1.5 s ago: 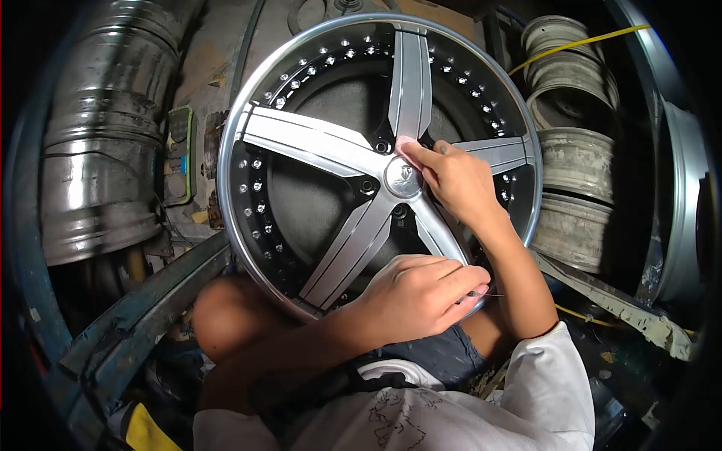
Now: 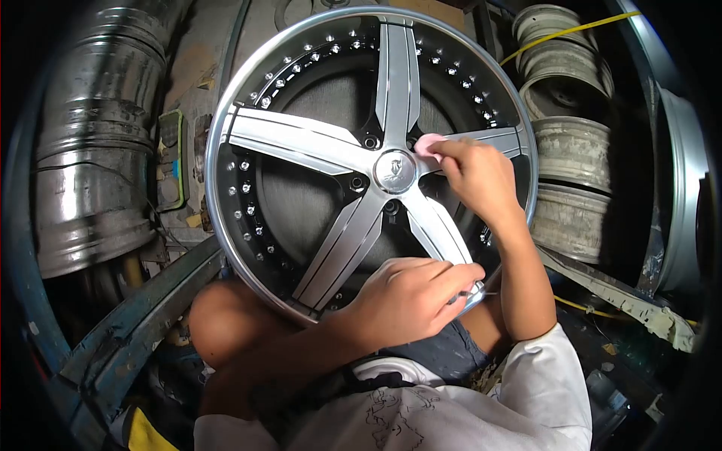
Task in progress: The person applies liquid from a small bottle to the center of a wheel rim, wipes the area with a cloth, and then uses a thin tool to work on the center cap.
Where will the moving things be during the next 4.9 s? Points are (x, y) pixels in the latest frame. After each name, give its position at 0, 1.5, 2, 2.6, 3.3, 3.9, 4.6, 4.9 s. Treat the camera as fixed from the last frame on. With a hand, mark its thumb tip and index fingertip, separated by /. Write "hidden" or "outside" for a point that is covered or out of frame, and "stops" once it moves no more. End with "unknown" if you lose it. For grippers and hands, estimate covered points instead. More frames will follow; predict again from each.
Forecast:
pink cloth: (428, 145) (393, 141) (414, 139) (409, 140) (430, 152) (430, 168) (484, 172) (506, 225)
small dark needle-tip bottle: (460, 297) (460, 325) (466, 319) (466, 315) (468, 333) (474, 327) (469, 320) (455, 318)
left hand: (457, 291)/(473, 275) (460, 322)/(473, 316) (464, 315)/(479, 306) (462, 313)/(478, 302) (460, 330)/(477, 325) (464, 324)/(481, 316) (473, 316)/(488, 311) (462, 319)/(482, 296)
right hand: (439, 153)/(434, 148) (385, 140)/(422, 161) (406, 136)/(439, 150) (432, 166)/(411, 150) (449, 178)/(422, 153) (453, 197)/(427, 169) (491, 182)/(487, 159) (512, 203)/(495, 191)

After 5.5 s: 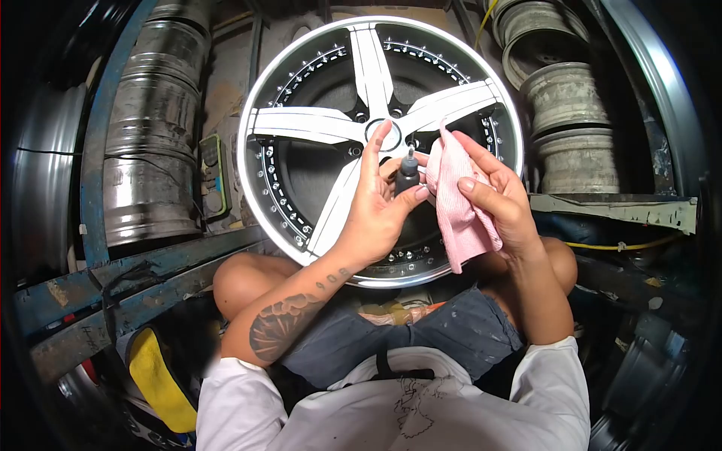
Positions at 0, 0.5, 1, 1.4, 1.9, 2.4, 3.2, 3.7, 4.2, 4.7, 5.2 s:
pink cloth: (458, 203) (432, 174) (430, 181) (412, 180) (400, 191) (440, 180) (417, 233) (435, 209) (437, 197) (442, 186) (435, 161)
small dark needle-tip bottle: (407, 177) (386, 158) (353, 149) (328, 145) (344, 161) (387, 188) (398, 186) (434, 167) (433, 154) (415, 165) (396, 152)
left hand: (427, 190)/(387, 125) (420, 171)/(396, 124) (393, 154)/(383, 126) (363, 145)/(360, 125) (393, 181)/(384, 146) (426, 202)/(389, 144) (438, 229)/(401, 168) (422, 190)/(409, 159) (421, 195)/(425, 177) (418, 176)/(425, 166) (402, 151)/(406, 140)
right hand: (462, 180)/(450, 137) (450, 180)/(450, 120) (490, 171)/(482, 137) (474, 158)/(465, 137) (422, 198)/(425, 177) (445, 159)/(447, 164) (408, 205)/(400, 162) (450, 165)/(426, 149) (438, 167)/(428, 135) (428, 193)/(433, 168) (421, 185)/(442, 148)

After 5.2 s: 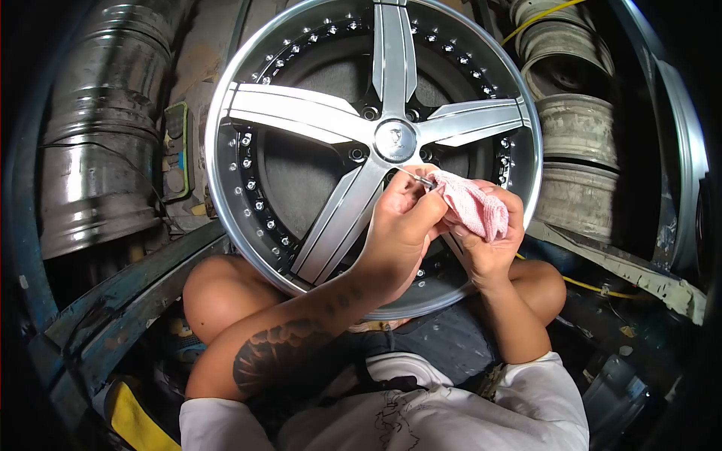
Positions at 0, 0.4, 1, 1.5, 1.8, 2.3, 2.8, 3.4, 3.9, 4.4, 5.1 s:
pink cloth: (472, 204) (472, 186) (469, 184) (458, 215) (461, 199) (450, 122) (426, 114) (429, 99) (426, 79) (414, 105) (410, 108)
small dark needle-tip bottle: (429, 184) (428, 176) (419, 199) (412, 218) (410, 195) (408, 158) hidden hidden hidden hidden hidden
left hand: (442, 191)/(444, 172) (441, 179)/(451, 164) (432, 191)/(437, 181) (416, 196)/(424, 189) (421, 210)/(420, 202) (424, 128)/(410, 130) (417, 140)/(404, 128) (405, 114)/(397, 107) (367, 125)/(406, 97) (386, 116)/(410, 100) (381, 118)/(401, 101)
right hand: (450, 230)/(483, 190) (439, 206)/(468, 165) (468, 185)/(458, 155) (434, 251)/(441, 201) (435, 219)/(438, 183) (455, 130)/(439, 121) (418, 101)/(412, 107) (421, 109)/(414, 78) (421, 87)/(419, 72) (416, 88)/(416, 67) (415, 92)/(415, 67)

